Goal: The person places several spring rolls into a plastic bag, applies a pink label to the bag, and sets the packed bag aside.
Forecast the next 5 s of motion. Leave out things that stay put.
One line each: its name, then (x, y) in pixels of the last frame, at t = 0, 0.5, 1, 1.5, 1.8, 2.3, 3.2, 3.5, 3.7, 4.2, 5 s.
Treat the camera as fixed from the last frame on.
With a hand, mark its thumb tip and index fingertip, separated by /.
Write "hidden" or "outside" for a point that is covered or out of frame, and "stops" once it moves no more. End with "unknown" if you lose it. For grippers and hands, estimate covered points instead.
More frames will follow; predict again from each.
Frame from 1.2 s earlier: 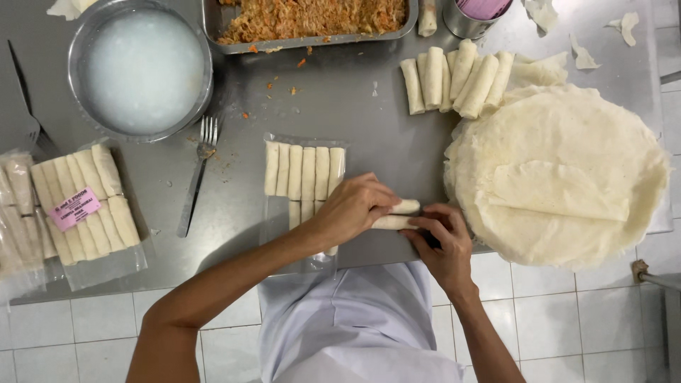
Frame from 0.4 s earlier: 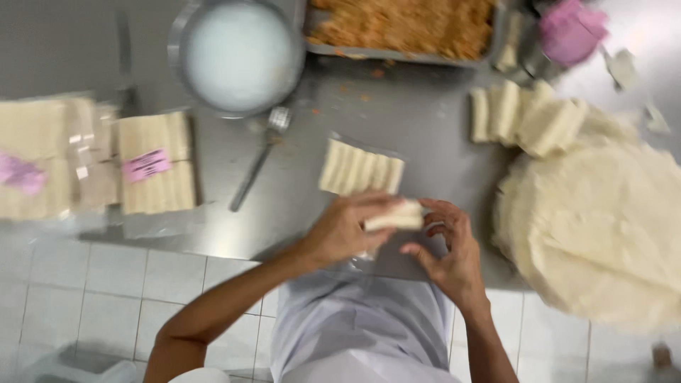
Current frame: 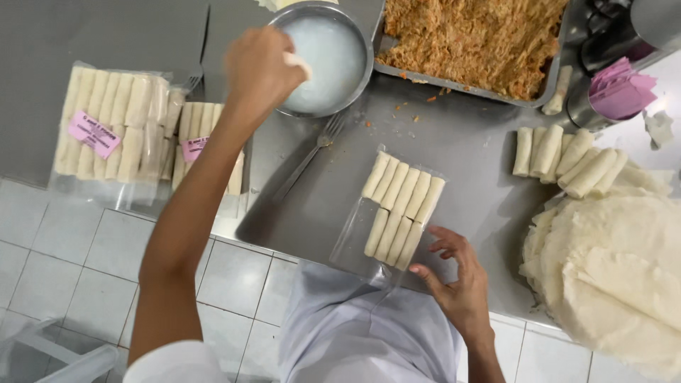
clear plastic bag of spring rolls: (394, 213) (394, 215) (392, 207) (379, 214) (398, 209) (400, 209) (405, 203) stops
pair of spring rolls: (296, 66) (343, 303) (354, 234) hidden hidden hidden hidden hidden hidden hidden hidden
pink paper label: hidden hidden hidden hidden hidden hidden (671, 90) (419, 212) (434, 225) (407, 203) (400, 240)
pink paper label: hidden hidden hidden hidden hidden hidden hidden hidden (425, 259) (595, 169) (543, 118)
left hand: (292, 80)/(288, 62) (338, 300)/(340, 282) (354, 261)/(358, 262) (317, 265)/(330, 243) (326, 208)/(318, 186) (329, 205)/(319, 183) (312, 210)/(318, 200) (415, 220)/(421, 215) (425, 232)/(423, 224) (392, 201)/(397, 196) (378, 235)/(384, 226)
right hand: (409, 267)/(429, 242) (382, 276)/(380, 279) (365, 258)/(375, 231) (409, 197)/(423, 170) (430, 217)/(455, 191) (439, 217)/(458, 192) (654, 114)/(631, 133) (422, 252)/(425, 248) (435, 245)/(449, 235) (609, 151)/(597, 164) (393, 253)/(396, 242)

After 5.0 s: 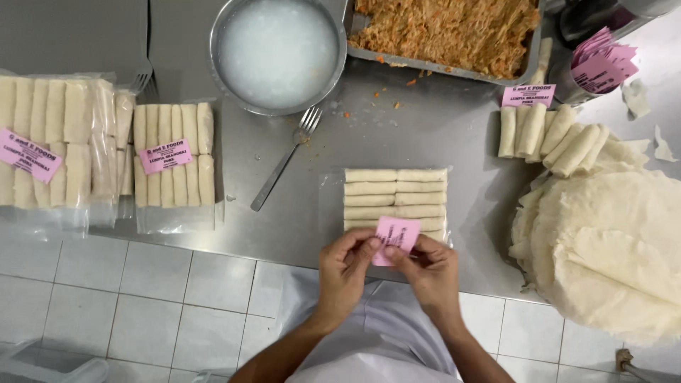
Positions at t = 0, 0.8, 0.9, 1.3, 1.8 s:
clear plastic bag of spring rolls: (392, 202) (400, 205) (402, 204) (402, 202) (266, 273)
pink paper label: (396, 240) (391, 206) (393, 205) (400, 208) (273, 277)
left hand: (374, 240)/(378, 228) (319, 171)/(379, 187) (317, 176)/(382, 188) (330, 188)/(367, 198) (211, 280)/(213, 264)
right hand: (389, 253)/(390, 240) (449, 210)/(455, 194) (450, 209)/(455, 194) (400, 237)/(420, 191) (334, 246)/(348, 198)

